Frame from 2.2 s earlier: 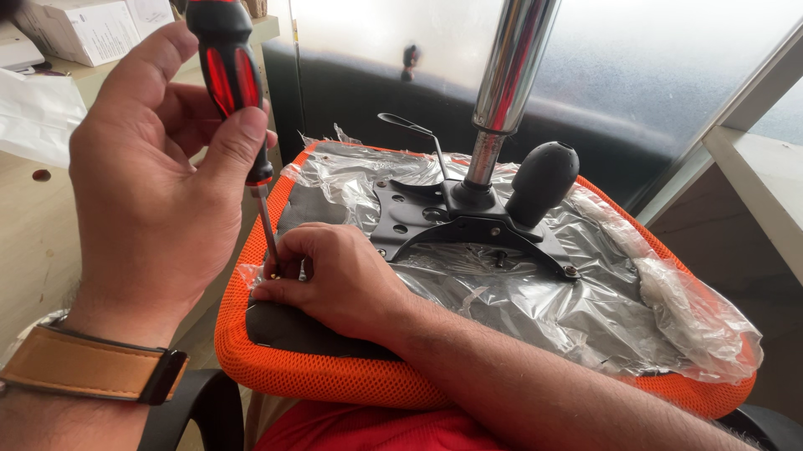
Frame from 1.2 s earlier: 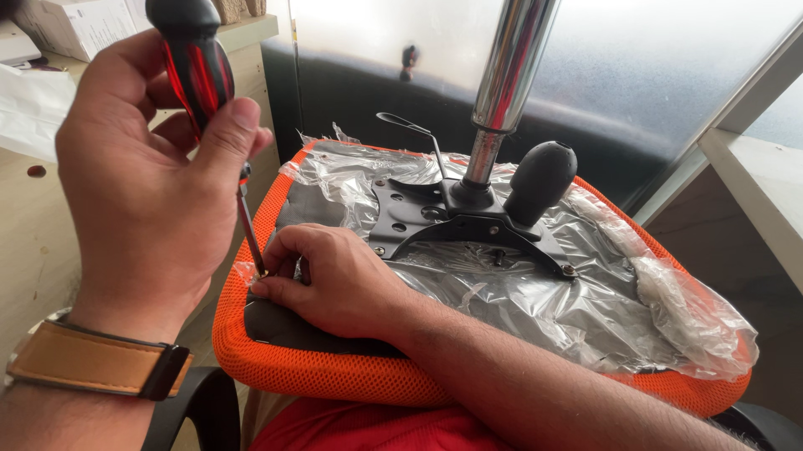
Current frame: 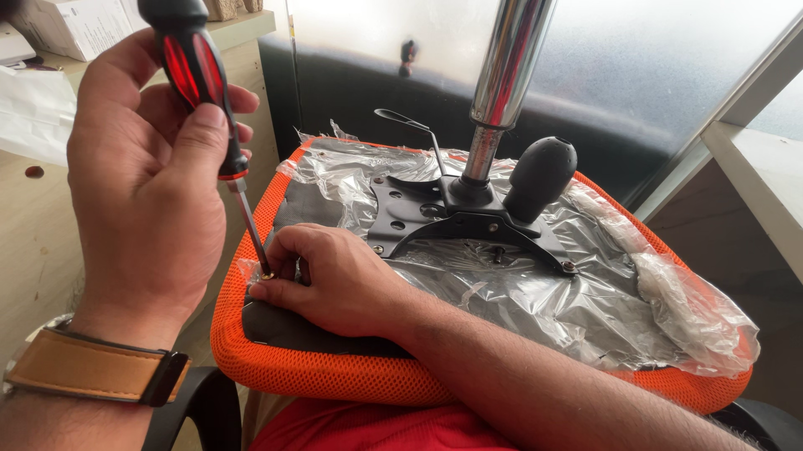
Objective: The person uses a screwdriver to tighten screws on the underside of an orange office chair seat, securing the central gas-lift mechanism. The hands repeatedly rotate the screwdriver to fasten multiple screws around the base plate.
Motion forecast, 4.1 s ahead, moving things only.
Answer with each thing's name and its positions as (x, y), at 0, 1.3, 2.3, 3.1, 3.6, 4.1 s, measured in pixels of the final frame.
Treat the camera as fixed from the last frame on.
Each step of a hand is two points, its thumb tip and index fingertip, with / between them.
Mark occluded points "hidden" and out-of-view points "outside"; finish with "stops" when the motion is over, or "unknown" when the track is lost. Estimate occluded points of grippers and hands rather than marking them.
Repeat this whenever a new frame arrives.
red and black screwdriver: (221, 132) (224, 130) (241, 131) (235, 132) (230, 132) (209, 129)
left hand: (218, 107)/(185, 39) (259, 113)/(192, 34) (234, 124)/(197, 40) (237, 107)/(211, 37) (229, 119)/(202, 41) (232, 98)/(201, 46)

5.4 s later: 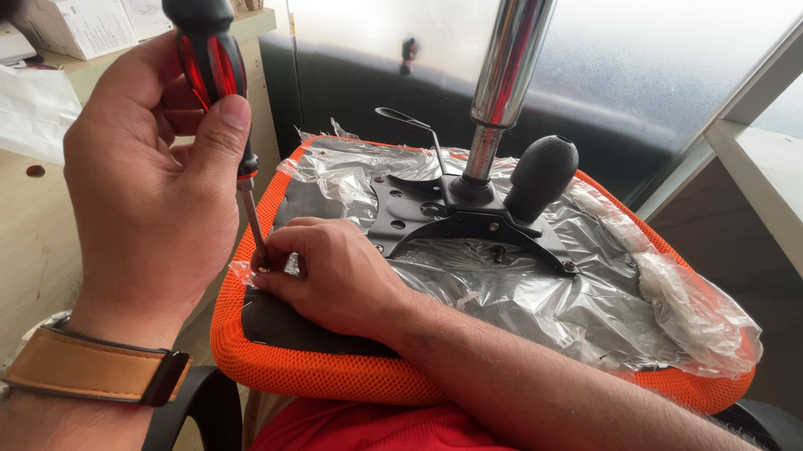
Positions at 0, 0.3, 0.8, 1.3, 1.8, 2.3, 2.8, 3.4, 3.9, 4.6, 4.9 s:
left hand: (243, 97)/(215, 41) (246, 105)/(220, 48) (228, 105)/(198, 25) (223, 106)/(185, 25) (244, 114)/(181, 31) (281, 107)/(210, 21) (249, 109)/(186, 32) (256, 110)/(198, 46) (215, 98)/(196, 36) (214, 90)/(189, 30) (223, 95)/(203, 35)
right hand: (256, 281)/(264, 265) (267, 286)/(265, 270) (254, 292)/(268, 277) (250, 287)/(280, 273) (254, 290)/(268, 274) (248, 293)/(270, 278) (259, 296)/(258, 277) (255, 298)/(277, 278) (262, 290)/(263, 264) (261, 291)/(272, 269) (261, 289)/(273, 269)

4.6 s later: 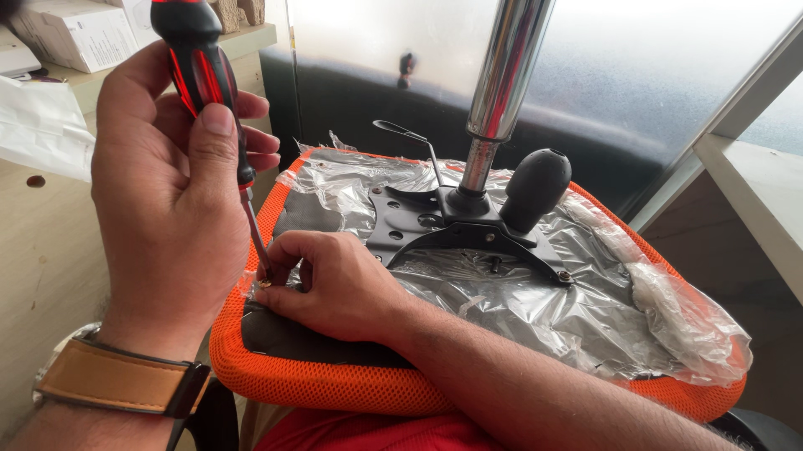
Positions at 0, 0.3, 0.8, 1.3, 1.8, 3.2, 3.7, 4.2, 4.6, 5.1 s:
red and black screwdriver: (227, 134) (232, 135) (225, 132) (224, 135) (237, 134) (226, 131) (252, 136) (261, 140) (245, 135) (248, 139)
left hand: (220, 106)/(197, 49) (229, 111)/(210, 54) (215, 98)/(194, 42) (239, 102)/(204, 43) (234, 114)/(215, 43) (234, 108)/(197, 53) (282, 123)/(237, 54) (297, 129)/(253, 72) (252, 116)/(227, 53) (290, 120)/(245, 55)
right hand: (261, 300)/(272, 278) (262, 298)/(273, 278) (271, 296)/(267, 281) (257, 298)/(265, 282) (251, 301)/(275, 279) (264, 295)/(262, 277) (257, 299)/(268, 280) (256, 301)/(287, 283) (261, 304)/(262, 287) (257, 302)/(288, 287)

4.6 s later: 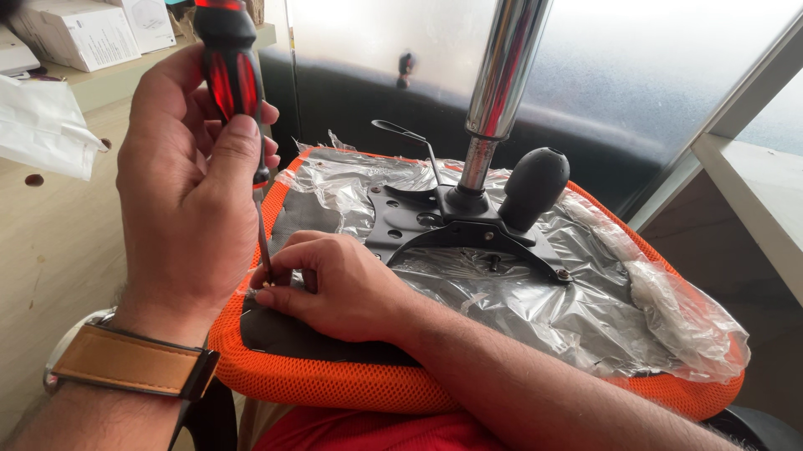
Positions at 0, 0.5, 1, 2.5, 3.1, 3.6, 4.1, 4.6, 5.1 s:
left hand: (251, 117)/(226, 54) (289, 120)/(245, 56) (275, 125)/(226, 62) (267, 125)/(210, 74) (266, 105)/(230, 62) (281, 112)/(235, 52) (287, 123)/(237, 58) (295, 129)/(237, 58) (283, 125)/(228, 56)
right hand: (259, 304)/(261, 287) (255, 303)/(287, 287) (259, 299)/(261, 284) (266, 298)/(256, 275) (267, 296)/(265, 278) (269, 296)/(278, 285) (255, 306)/(292, 285) (259, 302)/(282, 288) (270, 303)/(273, 284)

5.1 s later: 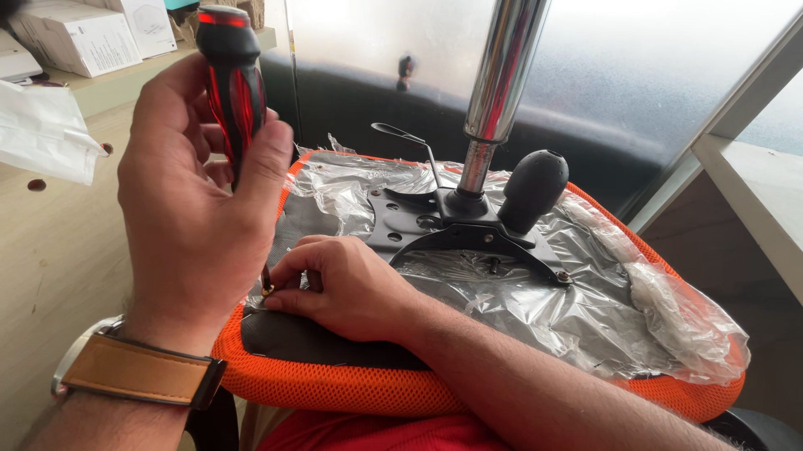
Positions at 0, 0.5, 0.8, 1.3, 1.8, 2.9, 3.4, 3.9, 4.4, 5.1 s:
red and black screwdriver: (245, 144) (239, 143) (236, 139) (250, 147) (250, 143) (225, 134) (235, 140) (241, 138) (237, 142) (253, 147)
left hand: (280, 130)/(225, 62) (247, 121)/(213, 56) (244, 125)/(209, 64) (289, 138)/(236, 74) (261, 132)/(229, 63) (224, 108)/(195, 43) (235, 113)/(207, 49) (272, 108)/(229, 58) (258, 105)/(232, 54) (236, 123)/(220, 68)
right hand: (270, 307)/(272, 288) (275, 306)/(290, 291) (274, 308)/(281, 291) (272, 305)/(289, 293) (267, 309)/(287, 293) (280, 302)/(277, 281) (285, 302)/(280, 274) (279, 307)/(279, 290) (275, 307)/(282, 288) (270, 310)/(287, 292)

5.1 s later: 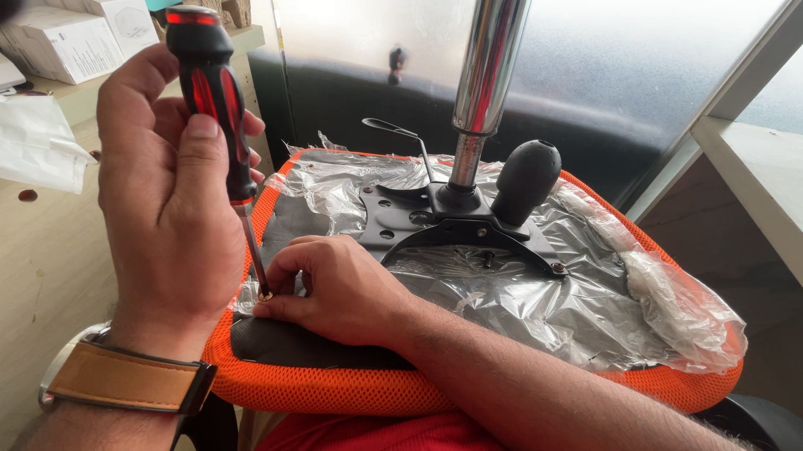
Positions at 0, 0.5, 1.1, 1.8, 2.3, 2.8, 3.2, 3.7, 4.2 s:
red and black screwdriver: (227, 148) (239, 146) (231, 147) (196, 129) (162, 124) (197, 161) (191, 164) (178, 159) (187, 147)
small brass screw: (265, 297) (271, 298) (269, 296) (259, 295) (272, 284) (251, 282) (264, 292) (265, 286) (269, 283)
left hand: (205, 123)/(187, 66) (266, 123)/(201, 54) (267, 124)/(204, 50) (189, 105)/(167, 42) (141, 97)/(118, 40) (192, 131)/(175, 79) (185, 133)/(164, 79) (173, 131)/(141, 82) (176, 108)/(140, 56)
right hand: (259, 313)/(276, 294) (267, 316)/(262, 299) (260, 318)/(266, 299) (261, 310)/(267, 289) (271, 298)/(278, 280) (250, 299)/(255, 279) (265, 306)/(267, 286) (269, 297)/(264, 278) (269, 299)/(267, 279)

